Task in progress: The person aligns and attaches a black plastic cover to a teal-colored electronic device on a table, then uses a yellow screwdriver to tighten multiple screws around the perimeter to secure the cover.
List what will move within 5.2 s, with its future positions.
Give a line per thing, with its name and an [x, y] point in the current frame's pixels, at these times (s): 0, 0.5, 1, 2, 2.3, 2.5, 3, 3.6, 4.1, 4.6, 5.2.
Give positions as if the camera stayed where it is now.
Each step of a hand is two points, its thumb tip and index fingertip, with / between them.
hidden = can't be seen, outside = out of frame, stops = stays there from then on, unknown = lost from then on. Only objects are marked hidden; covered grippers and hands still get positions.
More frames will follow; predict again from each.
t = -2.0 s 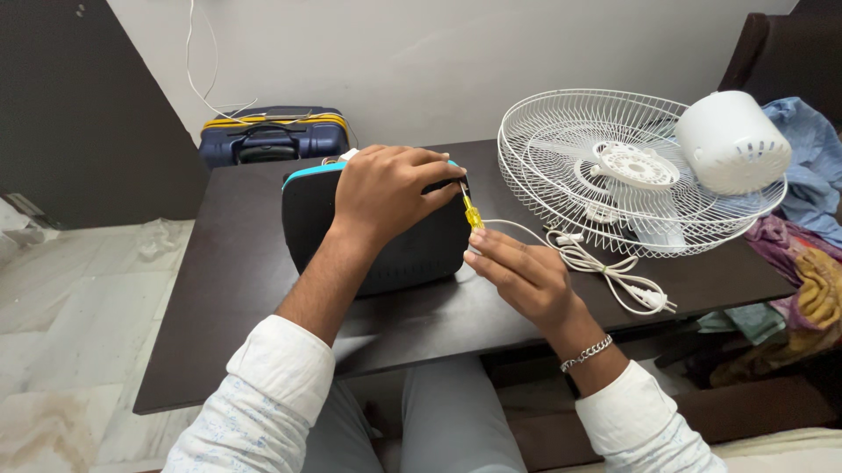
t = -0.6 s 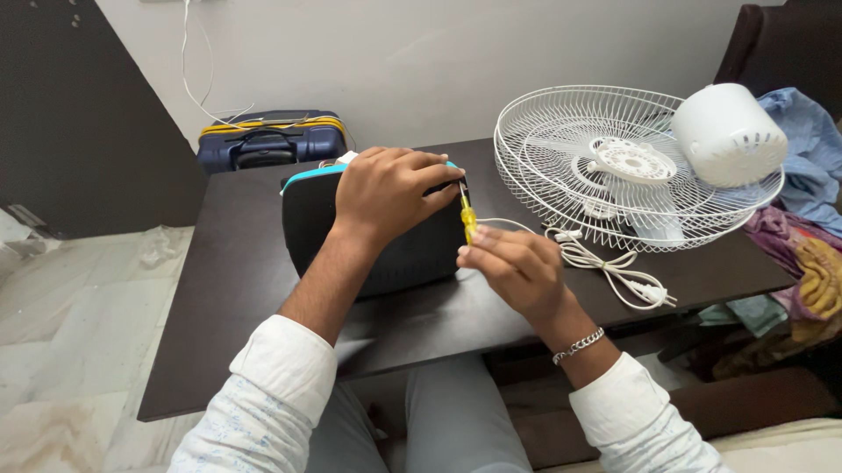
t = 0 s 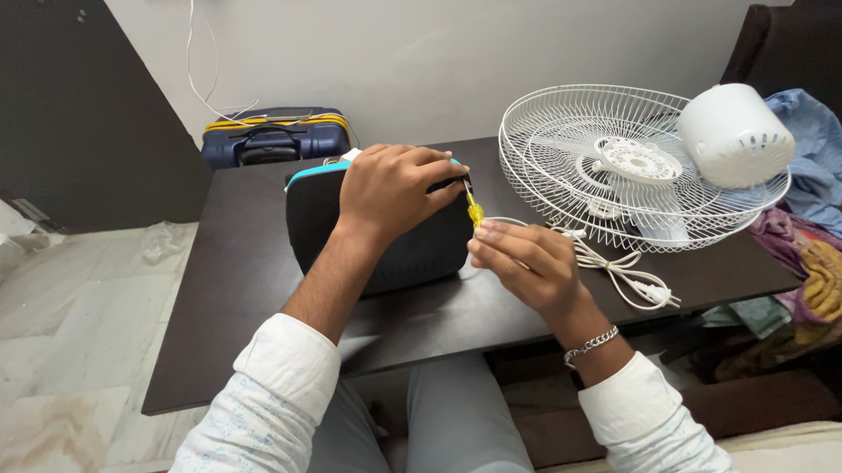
yellow screwdriver: [476, 217] [479, 222] [480, 220] [477, 212] [474, 216] [474, 216] [491, 223] [602, 225] [550, 256] [542, 260] [485, 265]
left hand: [460, 184]/[457, 172] [459, 185]/[456, 173] [460, 186]/[457, 174] [461, 185]/[457, 174] [461, 188]/[460, 173] [461, 187]/[459, 173] [462, 185]/[461, 173] [461, 186]/[462, 174] [464, 194]/[465, 162] outside outside
right hand: [469, 252]/[472, 243] [468, 253]/[469, 247] [470, 245]/[477, 238] [469, 246]/[479, 236] [472, 241]/[473, 233] [471, 241]/[477, 237] [467, 235]/[498, 219] [570, 219]/[577, 216] [551, 267]/[545, 247] [532, 275]/[537, 256] [461, 281]/[470, 261]

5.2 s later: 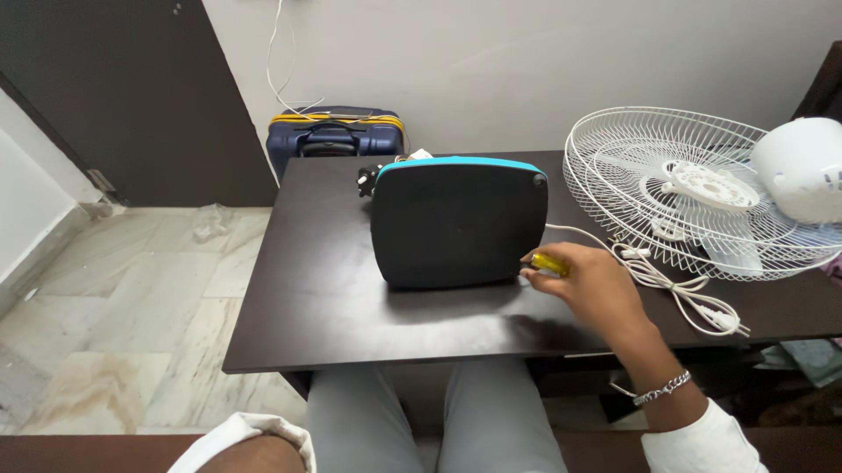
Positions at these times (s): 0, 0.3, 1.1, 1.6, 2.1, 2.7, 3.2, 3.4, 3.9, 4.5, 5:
yellow screwdriver: [549, 264] [514, 261] [434, 203] [436, 199] [412, 199] [413, 189] [420, 192] [421, 193] [461, 227] [424, 242] [426, 240]
small black rubber foot with screw: [526, 263] [487, 261] [405, 198] [404, 193] [384, 194] [389, 197] stops
left hand: [468, 470]/[451, 416] [413, 327]/[396, 269] [385, 185]/[388, 161] [377, 185]/[386, 167] [379, 190]/[387, 169] [389, 205]/[390, 176] [391, 208]/[392, 186] [390, 206]/[391, 185] [389, 201]/[389, 188] stops
right hand: [523, 277]/[533, 259] [487, 273]/[493, 253] [406, 207]/[405, 194] [407, 200]/[406, 190] [385, 199]/[392, 194] [389, 196]/[405, 183] [392, 197]/[411, 192] [391, 197]/[411, 198] [432, 215]/[434, 223] [397, 232]/[411, 227] [398, 228]/[415, 225]

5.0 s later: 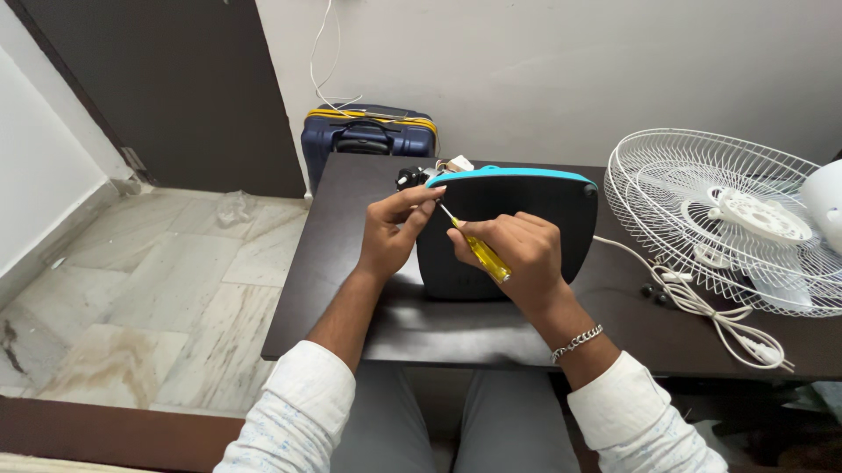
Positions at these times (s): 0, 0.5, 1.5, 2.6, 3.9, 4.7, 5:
yellow screwdriver: [478, 248] [474, 252] [468, 258] [469, 250] [444, 231] [445, 231] [449, 241]
right hand: [450, 234]/[468, 232] [447, 236]/[463, 235] [438, 241]/[454, 239] [431, 242]/[454, 224] [444, 274]/[433, 265] [449, 271]/[442, 260] [442, 267]/[435, 273]

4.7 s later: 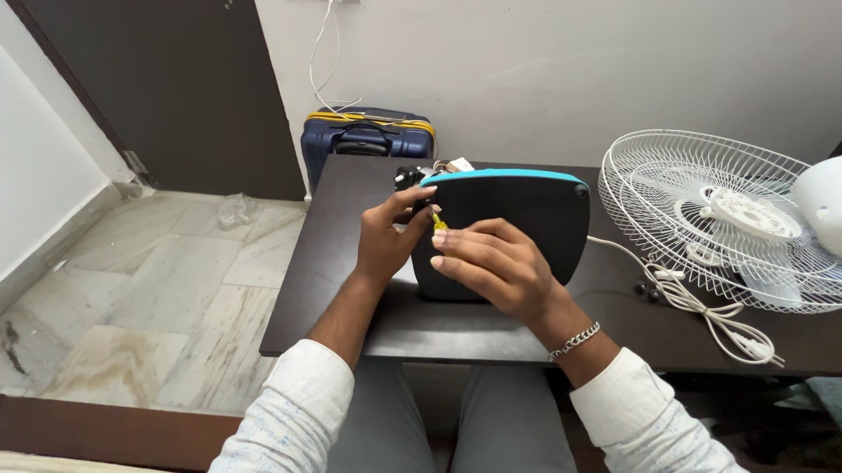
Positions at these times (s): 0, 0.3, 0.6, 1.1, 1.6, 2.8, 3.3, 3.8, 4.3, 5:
yellow screwdriver: [439, 227] [444, 237] [437, 223] [437, 239] [457, 222] [439, 230] [441, 236] [434, 226] [432, 219] [470, 270]
right hand: [444, 267]/[436, 256] [437, 263]/[429, 268] [438, 270]/[435, 260] [428, 265]/[439, 257] [443, 243]/[464, 234] [426, 268]/[426, 254] [426, 278]/[425, 246] [429, 262]/[420, 255] [443, 251]/[434, 251] [467, 252]/[458, 245]

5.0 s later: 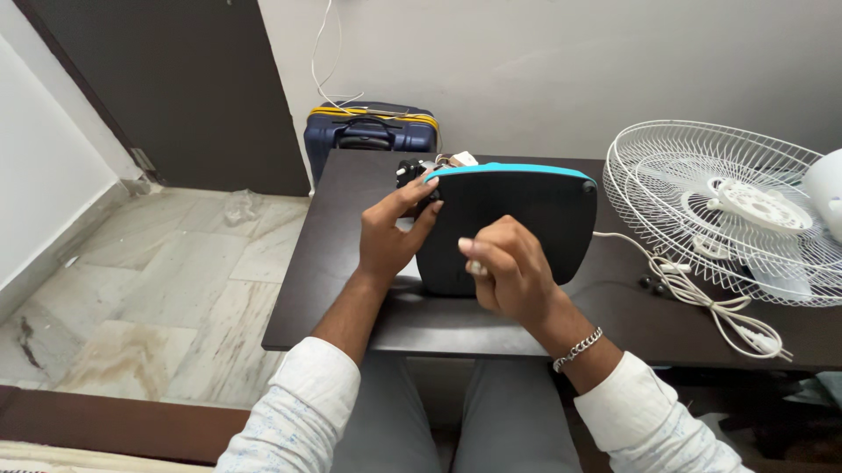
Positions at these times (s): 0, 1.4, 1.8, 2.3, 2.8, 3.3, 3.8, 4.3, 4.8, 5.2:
yellow screwdriver: [474, 265] [468, 208] [465, 210] [467, 215] [470, 220] [482, 222] [497, 193] [473, 200] [463, 202] [464, 204]
small black rubber foot with screw: [433, 194] [435, 202] [433, 201] [442, 211] [434, 216] [424, 214] [433, 197] stops
left hand: [439, 205]/[433, 180] [435, 208]/[434, 188] [427, 202]/[428, 193] [432, 212]/[437, 201] [427, 224]/[436, 213] [420, 222]/[422, 211] [429, 204]/[431, 188] stops
right hand: [470, 248]/[461, 241] [437, 209]/[440, 195] [434, 210]/[436, 191] [440, 219]/[446, 201] [441, 227]/[435, 213] [455, 225]/[459, 213] [471, 179]/[489, 157] [450, 200]/[461, 161] stops

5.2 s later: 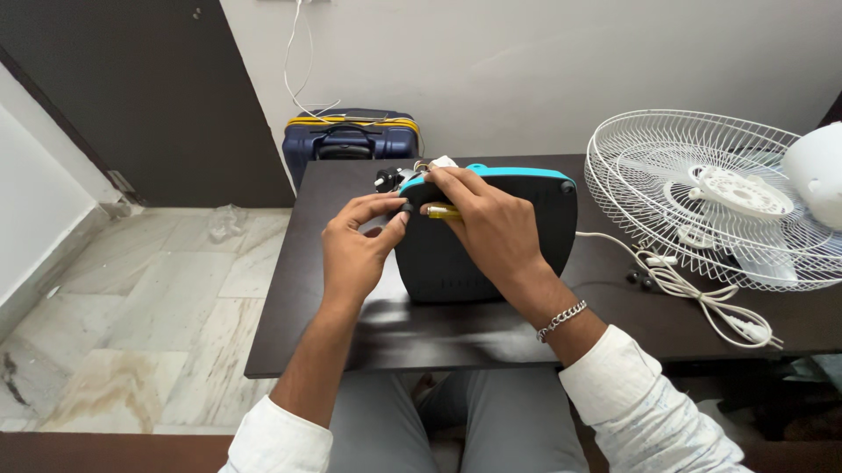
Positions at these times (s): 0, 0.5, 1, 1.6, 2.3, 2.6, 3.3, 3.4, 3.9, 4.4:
yellow screwdriver: [443, 213] [444, 213] [446, 212] [449, 214] [455, 216] [455, 217] [452, 255] [449, 255] stops
left hand: [404, 215]/[404, 199] [409, 215]/[403, 199] [408, 208]/[402, 185] [412, 205]/[409, 185] [416, 209]/[410, 191] [423, 208]/[413, 191] [417, 206]/[412, 188] stops
right hand: [424, 210]/[431, 169] [427, 209]/[433, 169] [427, 209]/[435, 167] [431, 207]/[437, 169] [434, 207]/[439, 164] [438, 212]/[437, 166] [428, 244]/[448, 244] [425, 244]/[445, 244] [422, 232]/[443, 238] [422, 232]/[441, 238]

